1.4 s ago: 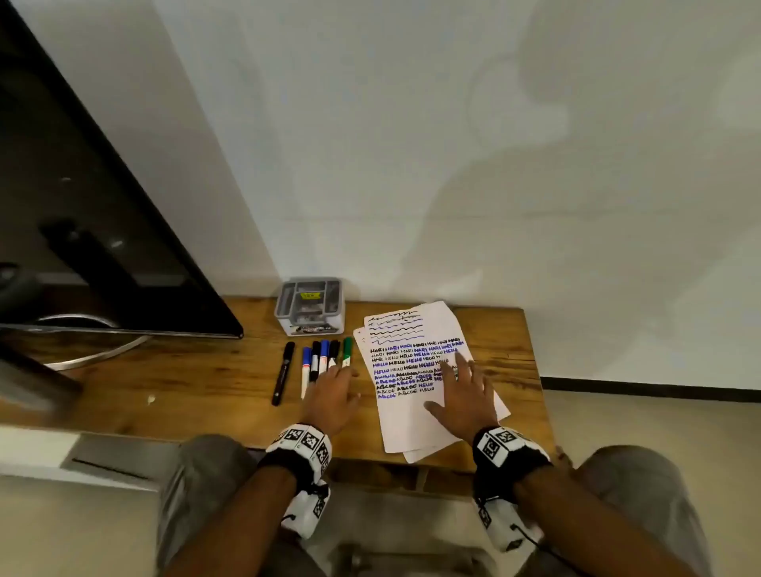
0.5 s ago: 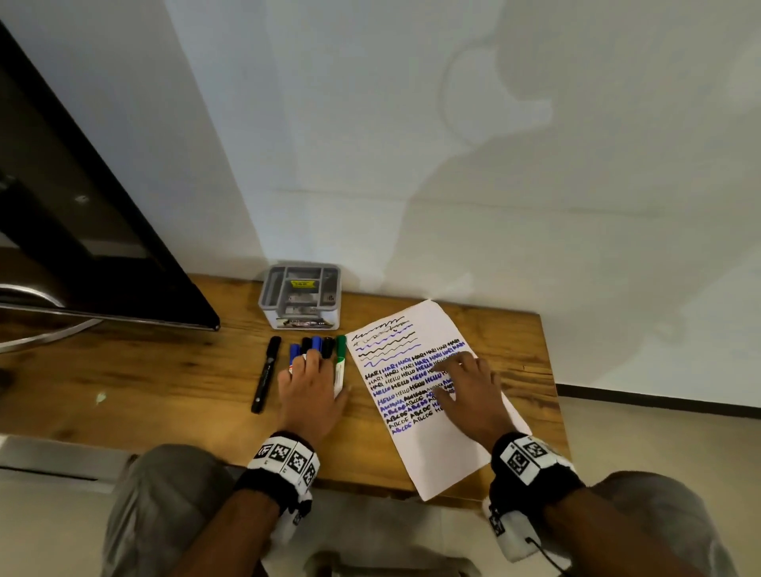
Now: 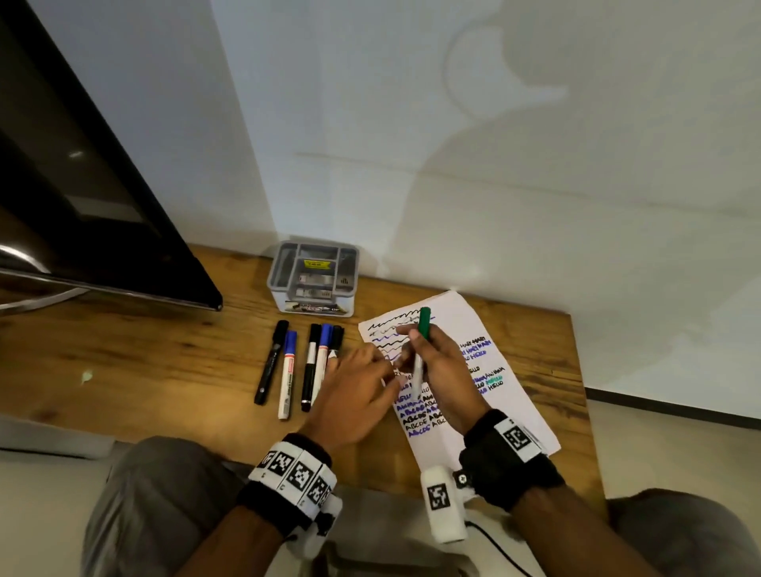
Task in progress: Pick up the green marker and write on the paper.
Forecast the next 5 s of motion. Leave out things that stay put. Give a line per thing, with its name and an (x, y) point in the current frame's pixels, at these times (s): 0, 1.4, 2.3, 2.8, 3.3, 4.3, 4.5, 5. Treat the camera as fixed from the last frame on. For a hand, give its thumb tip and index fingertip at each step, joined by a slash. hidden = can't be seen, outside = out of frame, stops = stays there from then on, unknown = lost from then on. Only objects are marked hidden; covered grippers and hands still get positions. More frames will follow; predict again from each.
green marker with white barrel: (420, 351) (475, 366) (528, 406) (523, 412) (525, 420) stops
green marker cap: (424, 319) (358, 356) stops
left hand: (405, 377)/(395, 382) (354, 362)/(360, 345) (414, 416)/(411, 376) (409, 413)/(410, 375) (403, 411)/(402, 385) (413, 426)/(421, 387) stops
right hand: (415, 331)/(397, 331) (471, 373)/(456, 358) (503, 403)/(504, 388) (488, 407)/(494, 400) (487, 414)/(494, 410) (483, 419)/(492, 417) stops

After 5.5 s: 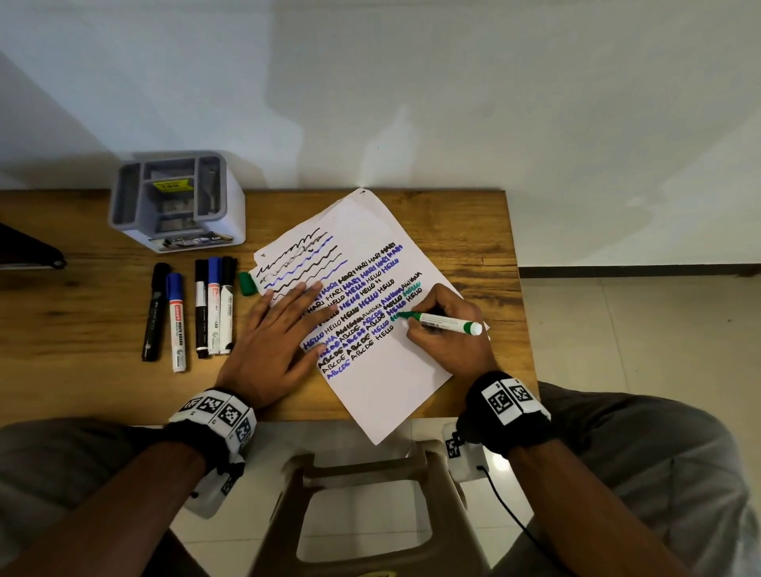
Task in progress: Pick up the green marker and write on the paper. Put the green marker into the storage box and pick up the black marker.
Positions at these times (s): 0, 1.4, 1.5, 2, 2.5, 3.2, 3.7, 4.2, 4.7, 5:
green marker with white barrel: (440, 322) (447, 319) (447, 318) (459, 297) (428, 295) (386, 327) (340, 353) (325, 356) (303, 335) (267, 242)
green marker cap: (246, 283) (246, 283) (246, 283) (246, 283) (242, 282) (266, 343) (259, 359) (259, 366) (248, 342) (242, 204)
left hand: (322, 344)/(332, 306) (321, 343)/(330, 307) (321, 343)/(330, 307) (315, 337)/(319, 306) (255, 290)/(231, 265) (273, 354)/(268, 328) (270, 372)/(261, 351) (269, 377)/(262, 359) (252, 356)/(249, 337) (178, 290)/(177, 276)
right hand: (409, 320)/(422, 320) (415, 317)/(429, 314) (415, 315)/(429, 312) (426, 301)/(436, 303) (402, 299)/(397, 290) (368, 330)/(363, 318) (317, 369)/(323, 354) (320, 378)/(316, 349) (289, 348)/(294, 342) (251, 260)/(262, 248)

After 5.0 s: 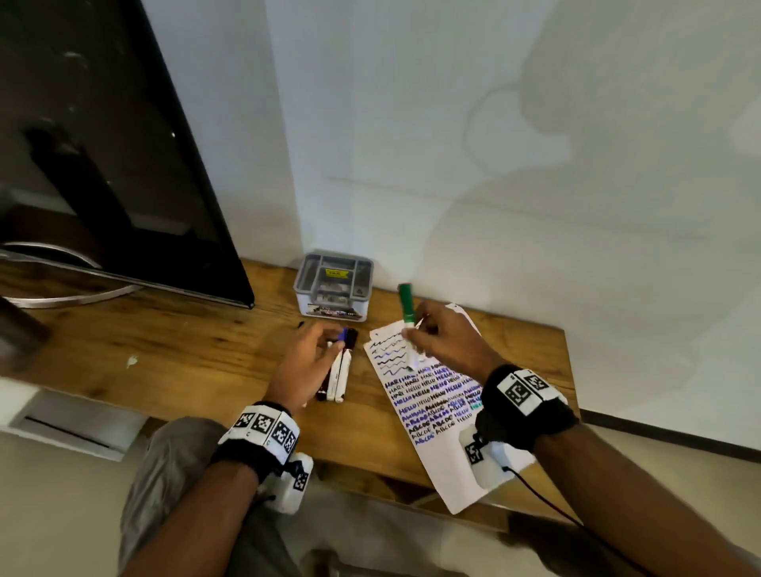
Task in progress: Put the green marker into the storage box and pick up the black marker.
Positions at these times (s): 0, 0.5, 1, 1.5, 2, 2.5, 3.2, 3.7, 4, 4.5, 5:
green marker with white barrel: (410, 324) (370, 261) (360, 294) stops
green marker cap: (405, 296) (380, 250) (361, 294) stops
black marker with white barrel: (345, 365) (345, 365) (348, 357) (398, 360) (392, 359) (421, 361) (509, 392) (541, 404) (532, 408) (511, 423) (513, 421)
black marker cap: (351, 338) (351, 338) (355, 339) (409, 328) (380, 354) (358, 349) (358, 358) stops
left hand: (341, 342)/(343, 332) (349, 352)/(341, 341) (360, 358)/(341, 352) (392, 361)/(385, 364) (384, 358)/(386, 355) (367, 352)/(360, 347) (408, 395)/(414, 368) (408, 397)/(412, 376) stops
right hand: (403, 332)/(410, 327) (370, 266)/(367, 260) (404, 316)/(399, 308) (398, 335)/(394, 344) (386, 360)/(381, 363) (417, 371)/(415, 358) (512, 385)/(509, 380) (522, 398)/(516, 392) (504, 403)/(509, 405) (484, 420)/(491, 415) (485, 421)/(497, 421)

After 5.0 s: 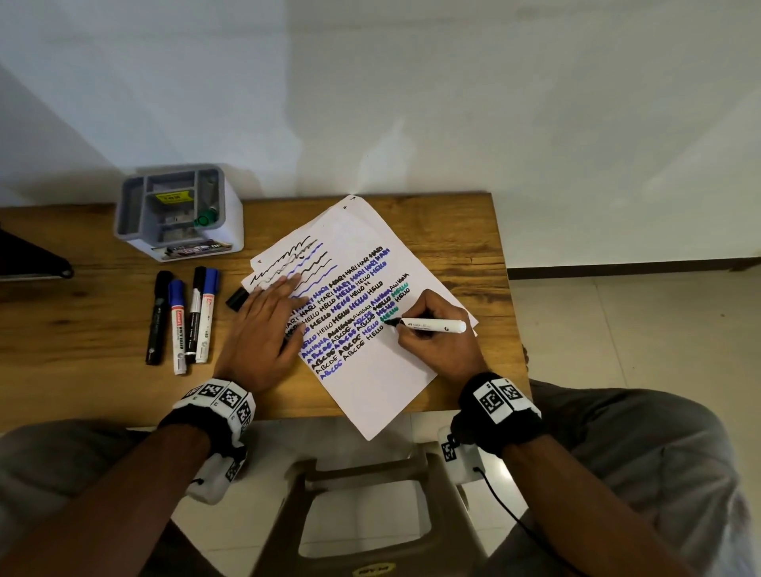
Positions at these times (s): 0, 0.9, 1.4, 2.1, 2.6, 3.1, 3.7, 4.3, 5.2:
black marker with white barrel: (426, 324) (426, 326) (432, 323) (433, 323) (434, 322) (437, 321) (446, 296) (381, 296) (293, 336)
black marker cap: (237, 299) (237, 299) (237, 299) (237, 299) (237, 299) (237, 299) (237, 299) (242, 301) (242, 343)
left hand: (302, 326)/(304, 301) (302, 326)/(305, 301) (302, 326)/(304, 300) (301, 326)/(304, 301) (302, 326)/(304, 301) (302, 326)/(304, 301) (291, 324)/(289, 294) (250, 310)/(242, 298) (249, 357)/(238, 334)
right hand: (398, 330)/(411, 326) (399, 329)/(413, 326) (403, 325)/(417, 323) (403, 323)/(417, 321) (404, 322)/(419, 321) (407, 319)/(420, 318) (417, 302)/(426, 303) (372, 294)/(360, 290) (295, 351)/(291, 335)

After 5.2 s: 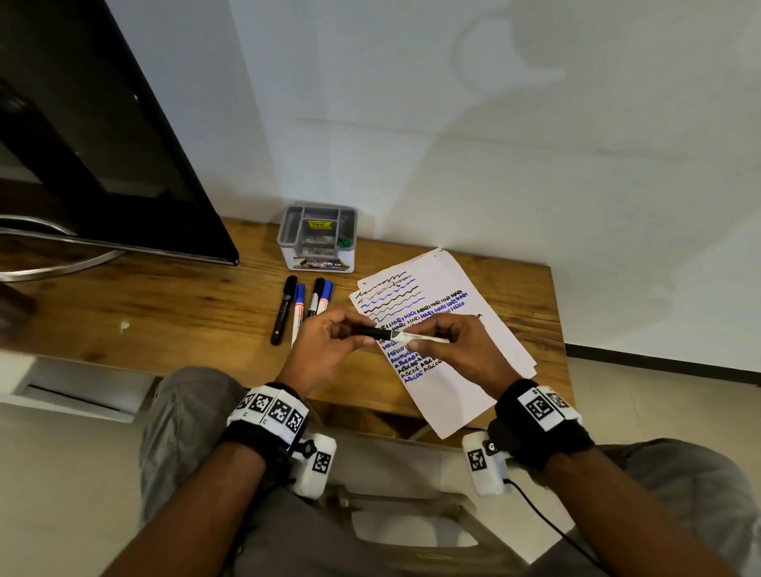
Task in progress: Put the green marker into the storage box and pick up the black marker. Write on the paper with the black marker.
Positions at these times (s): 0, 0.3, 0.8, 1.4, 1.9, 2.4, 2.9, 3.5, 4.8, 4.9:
black marker with white barrel: (404, 337) (399, 342) (389, 330) (369, 208) (351, 229) stops
black marker cap: (372, 332) (381, 331) (381, 314) (383, 197) (355, 227) stops
blue marker with white barrel: (322, 303) (322, 303) (322, 303) (322, 303) (323, 301) (394, 312) (398, 328) (419, 318) (533, 329) (522, 330)
blue marker cap: (327, 290) (327, 290) (327, 290) (327, 290) (332, 290) (400, 282) (386, 327) (357, 310) (340, 304) (340, 304)
left hand: (372, 344)/(375, 323) (386, 341)/(387, 320) (374, 338)/(374, 301) (331, 305)/(314, 293) (331, 304)/(315, 303) (387, 315)/(378, 323) (390, 336)/(388, 327) (363, 313)/(355, 302) (394, 341)/(399, 321) (393, 342)/(398, 321)
right hand: (412, 344)/(409, 333) (393, 324)/(375, 327) (377, 295)/(368, 330) (360, 206)/(360, 205) (371, 246)/(371, 220) (389, 291)/(382, 295) (390, 328)/(381, 326) (416, 322)/(412, 317) (514, 318)/(514, 320) (499, 326)/(498, 320)

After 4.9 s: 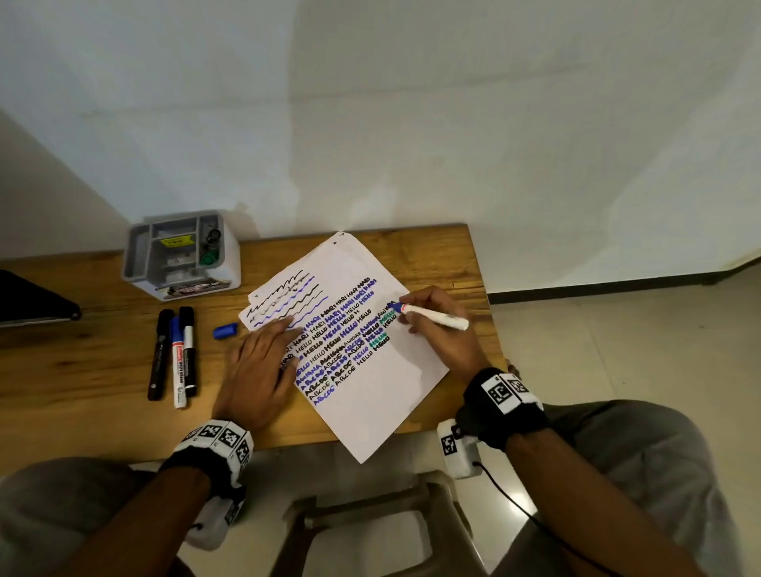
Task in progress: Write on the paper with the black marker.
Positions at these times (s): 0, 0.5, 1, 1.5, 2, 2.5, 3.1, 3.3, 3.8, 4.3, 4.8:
blue marker with white barrel: (430, 315) (423, 333) (423, 332) (424, 334) (427, 331) (426, 330) (430, 330) (430, 331) (433, 327) (441, 321) (429, 310)
left hand: (295, 360)/(300, 332) (295, 361)/(297, 334) (294, 361)/(297, 332) (294, 360)/(297, 332) (294, 360)/(296, 332) (294, 360)/(296, 332) (294, 360)/(296, 332) (294, 360)/(296, 332) (294, 361)/(297, 333) (295, 360)/(297, 332) (288, 358)/(286, 328)
right hand: (408, 314)/(406, 306) (397, 335)/(405, 328) (398, 337)/(406, 332) (397, 338)/(407, 333) (400, 334)/(410, 330) (400, 332)/(409, 329) (404, 332)/(414, 329) (404, 333)/(415, 331) (406, 329)/(417, 328) (409, 323)/(422, 324) (402, 316)/(406, 312)

